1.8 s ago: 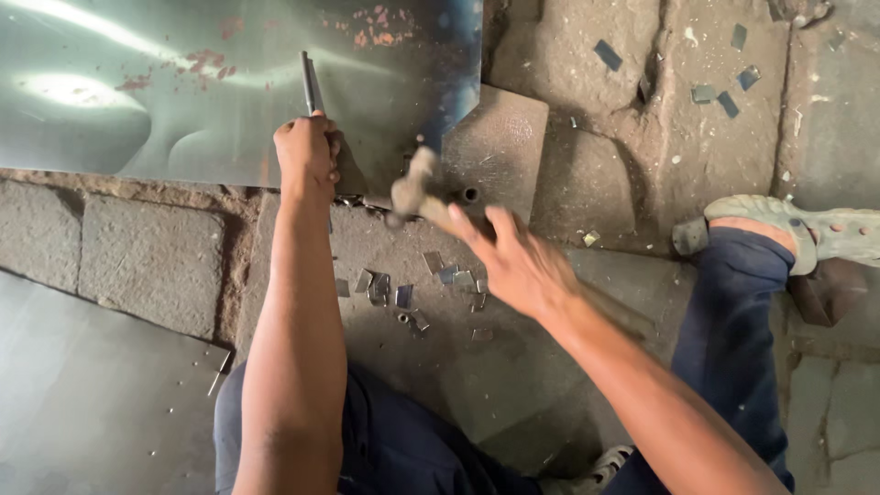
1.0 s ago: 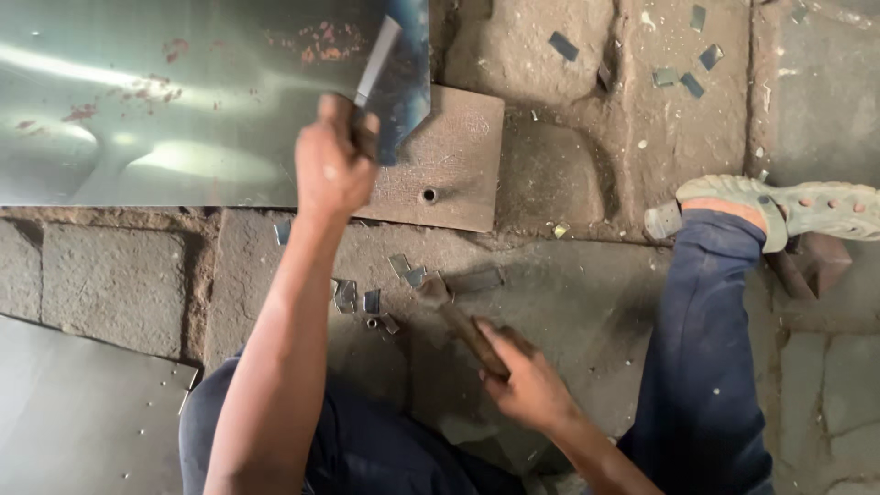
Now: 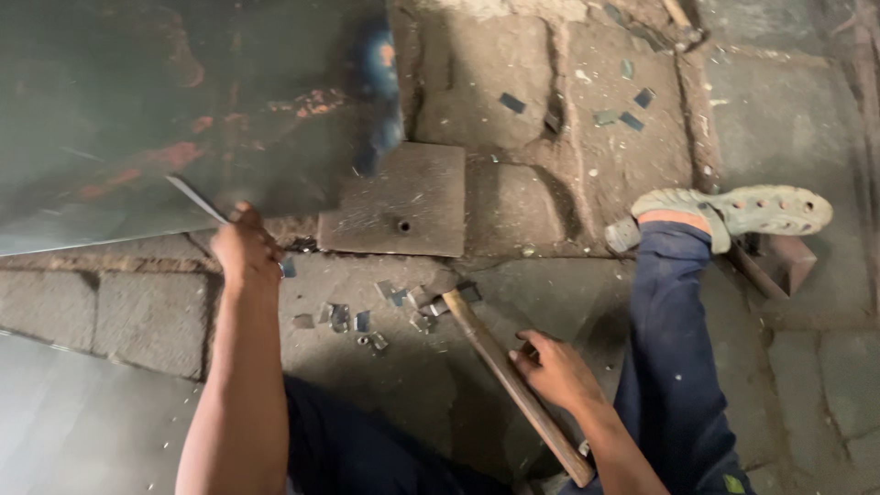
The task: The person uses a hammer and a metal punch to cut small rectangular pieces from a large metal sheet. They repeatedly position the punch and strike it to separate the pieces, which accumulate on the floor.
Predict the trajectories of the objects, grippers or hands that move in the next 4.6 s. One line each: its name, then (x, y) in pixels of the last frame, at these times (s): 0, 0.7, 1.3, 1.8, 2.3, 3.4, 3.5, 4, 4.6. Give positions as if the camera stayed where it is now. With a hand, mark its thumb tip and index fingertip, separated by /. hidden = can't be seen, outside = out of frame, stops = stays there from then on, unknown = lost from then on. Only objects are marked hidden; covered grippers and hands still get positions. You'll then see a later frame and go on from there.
steel punch rod: (217, 216) (232, 198) (229, 214) (378, 237) (390, 240) (357, 188) (345, 197) (338, 186) (357, 188)
notched metal sheet with rust spots: (186, 89) (213, 78) (204, 112) (268, 152) (271, 153) (256, 147) stops
left hand: (243, 197)/(250, 211) (259, 225)/(261, 208) (261, 235)/(271, 223) (404, 236)/(409, 242) (414, 237)/(418, 248) (365, 204)/(376, 230) (354, 189)/(371, 216) (375, 200)/(369, 195) (387, 209)/(379, 201)
right hand: (515, 354)/(521, 335) (509, 348)/(512, 334) (511, 335)/(507, 322) (506, 332)/(494, 319) (504, 333)/(492, 322) (464, 287)/(473, 284) (445, 261)/(446, 268) (406, 243)/(404, 256) (445, 274)/(451, 273)

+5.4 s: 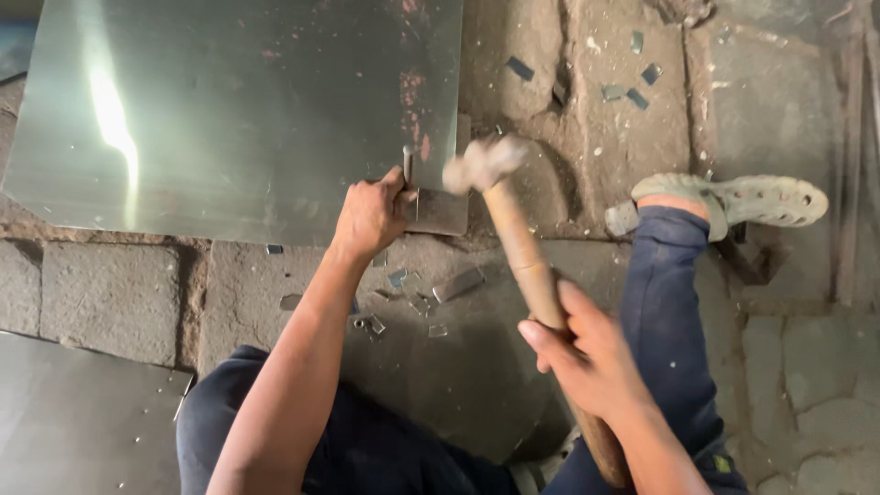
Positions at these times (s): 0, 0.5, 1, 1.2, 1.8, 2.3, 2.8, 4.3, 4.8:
wooden-handled ball-peen hammer: (540, 292) (612, 232) (562, 272) (572, 241) (486, 423) (458, 398) stops
steel punch rod: (408, 176) (418, 174) (418, 183) (417, 180) (412, 154) (418, 164) (428, 172) stops
left hand: (414, 189)/(404, 182) (414, 192)/(410, 186) (415, 195)/(409, 187) (414, 195)/(407, 186) (416, 186)/(407, 178) (420, 187)/(411, 178) (420, 189)/(413, 184) (420, 193)/(419, 178) (423, 188)/(421, 184)
right hand: (530, 325)/(536, 300) (592, 292)/(602, 265) (556, 330)/(591, 330) (535, 305)/(547, 296) (487, 438)/(476, 431) (423, 301)/(421, 290) (453, 291)/(439, 275) (472, 260)/(466, 255) (430, 287)/(426, 276)

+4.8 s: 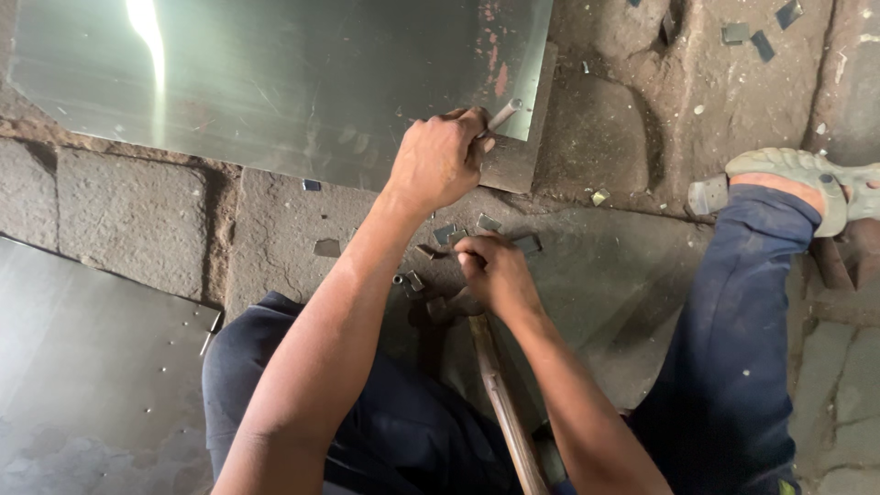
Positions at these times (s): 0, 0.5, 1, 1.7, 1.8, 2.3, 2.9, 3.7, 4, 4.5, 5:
wooden-handled ball-peen hammer: (499, 396) (499, 396) (499, 396) (499, 396) (499, 396) (499, 396) (499, 396) (485, 324) (425, 220) (449, 228) (482, 307)
steel punch rod: (494, 122) (490, 113) (473, 96) (424, 56) (389, 59) (348, 166) (306, 117) (278, 106) stops
notched metal sheet with rust spots: (285, 30) (285, 30) (285, 30) (292, 35) (278, 34) outside outside outside outside outside outside
left hand: (478, 140)/(477, 134) (486, 133)/(476, 130) (465, 130)/(467, 121) (439, 93)/(439, 88) (400, 101)/(404, 96) (374, 167)/(376, 189) (336, 128)/(345, 145) (336, 106)/(289, 136) (336, 107)/(289, 135) (338, 105)/(290, 133) (327, 101)/(294, 123)
right hand: (464, 253)/(461, 240) (485, 209)/(487, 196) (477, 216)/(473, 201) (473, 154)/(484, 165) (465, 153)/(467, 168) (457, 127)/(457, 127) (417, 30)/(419, 38) (476, 319)/(504, 308) (434, 196)/(453, 177) (443, 210)/(470, 201) (453, 273)/(473, 250)

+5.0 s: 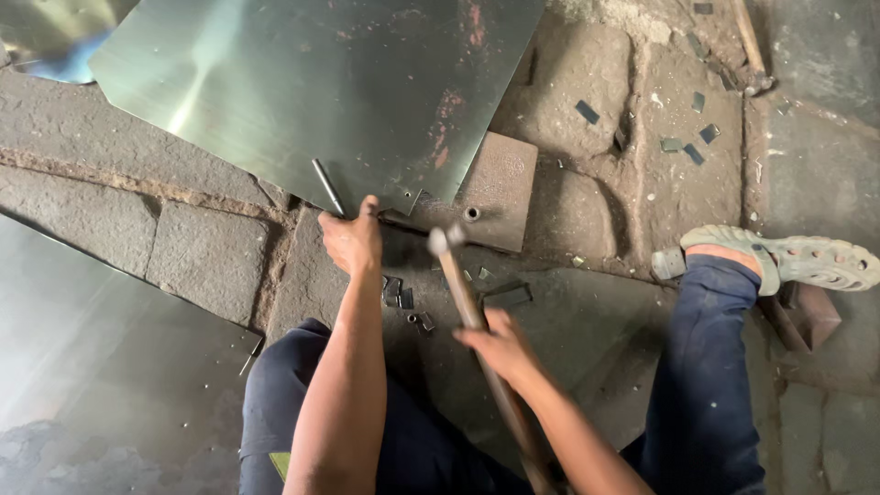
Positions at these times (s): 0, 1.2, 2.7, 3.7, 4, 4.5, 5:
steel punch rod: (335, 202) (347, 187) (371, 197) (409, 213) (432, 222) (490, 295) (502, 304)
notched metal sheet with rust spots: (330, 66) (346, 43) (358, 64) (359, 87) (374, 78) (389, 39) (341, 42)
left hand: (371, 198)/(344, 214) (385, 184)/(383, 183) (415, 188)/(414, 193) (442, 209)/(442, 220) (456, 224)/(449, 235) (478, 273)/(462, 268) (323, 161)/(319, 163)
right hand: (459, 331)/(475, 316) (436, 184)/(441, 178) (460, 156)/(454, 157) (536, 140)/(526, 136) (511, 292)/(505, 292) (507, 309)/(502, 317) (460, 368)/(462, 365)

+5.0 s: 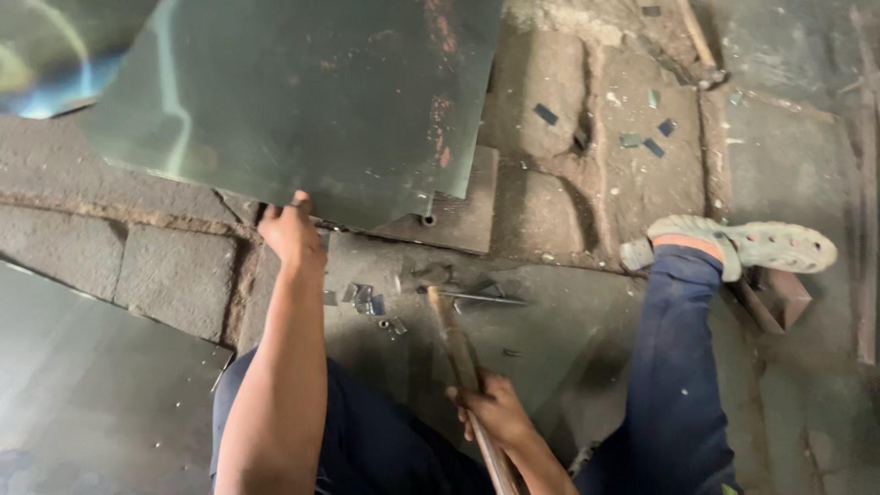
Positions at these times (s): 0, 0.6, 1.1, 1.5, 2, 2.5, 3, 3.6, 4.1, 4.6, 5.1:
wooden-handled ball-peen hammer: (466, 374) (430, 261) (449, 288) (475, 350) (462, 358) (470, 363) (397, 308) (290, 213) (269, 199) (367, 318) (452, 487)
notched metal sheet with rust spots: (305, 80) (265, 75) (277, 53) (341, 49) outside outside outside (64, 8) outside stops
notched metal sheet with mottled stains: (80, 399) (80, 399) (80, 399) (80, 399) (80, 399) (80, 399) (80, 399) (80, 399) (80, 399) outside outside
left hand: (305, 193)/(301, 195) (336, 202)/(294, 220) (335, 207)/(298, 225) (308, 209)/(295, 185) outside outside (45, 79)/(66, 86) (142, 135)/(161, 144) (154, 126)/(143, 142) outside/(118, 488) (237, 405)/(206, 350)
right hand: (452, 390)/(456, 387) (423, 290)/(448, 263) (435, 311)/(457, 304) (466, 393)/(466, 383) (460, 395)/(483, 372) (466, 387)/(478, 367) (403, 338)/(412, 320) (319, 246)/(335, 243) (292, 205)/(310, 193) (394, 282)/(408, 281) (459, 388)/(460, 388)

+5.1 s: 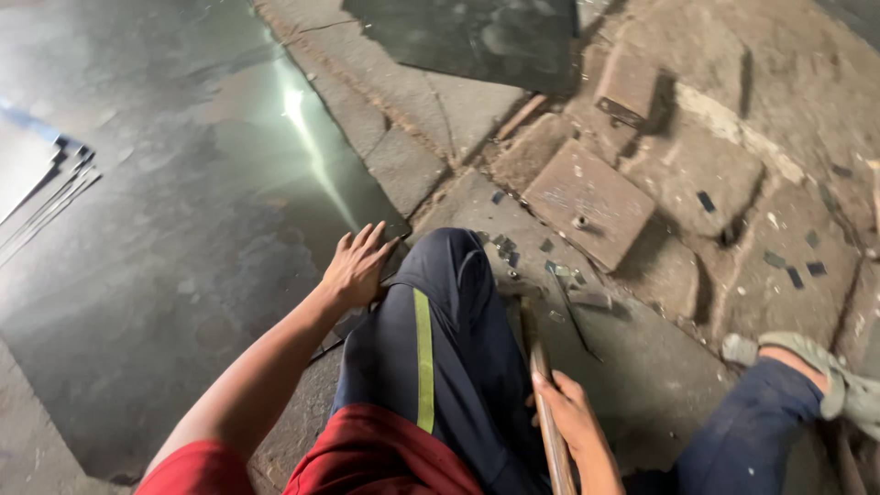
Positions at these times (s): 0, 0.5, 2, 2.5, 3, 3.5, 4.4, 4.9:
wooden-handled ball-peen hammer: (542, 385) (583, 340) stops
notched metal sheet with mottled stains: (179, 220) (194, 222) (237, 202) (279, 165) (426, 109) (647, 121) (635, 57) (587, 106)
left hand: (385, 282)/(395, 234) (328, 342)/(333, 292) (363, 327)/(374, 278) (277, 367)/(270, 321) (329, 316)/(325, 285) (439, 251)/(447, 207) (516, 194)/(516, 216) (521, 230)/(514, 246)
right hand: (539, 375)/(534, 382) (581, 363)/(578, 358) (399, 253)/(393, 261) (406, 266)/(400, 272) (468, 315)/(468, 302) (566, 293)/(545, 307) (551, 273)/(564, 256) (547, 334)/(555, 314)

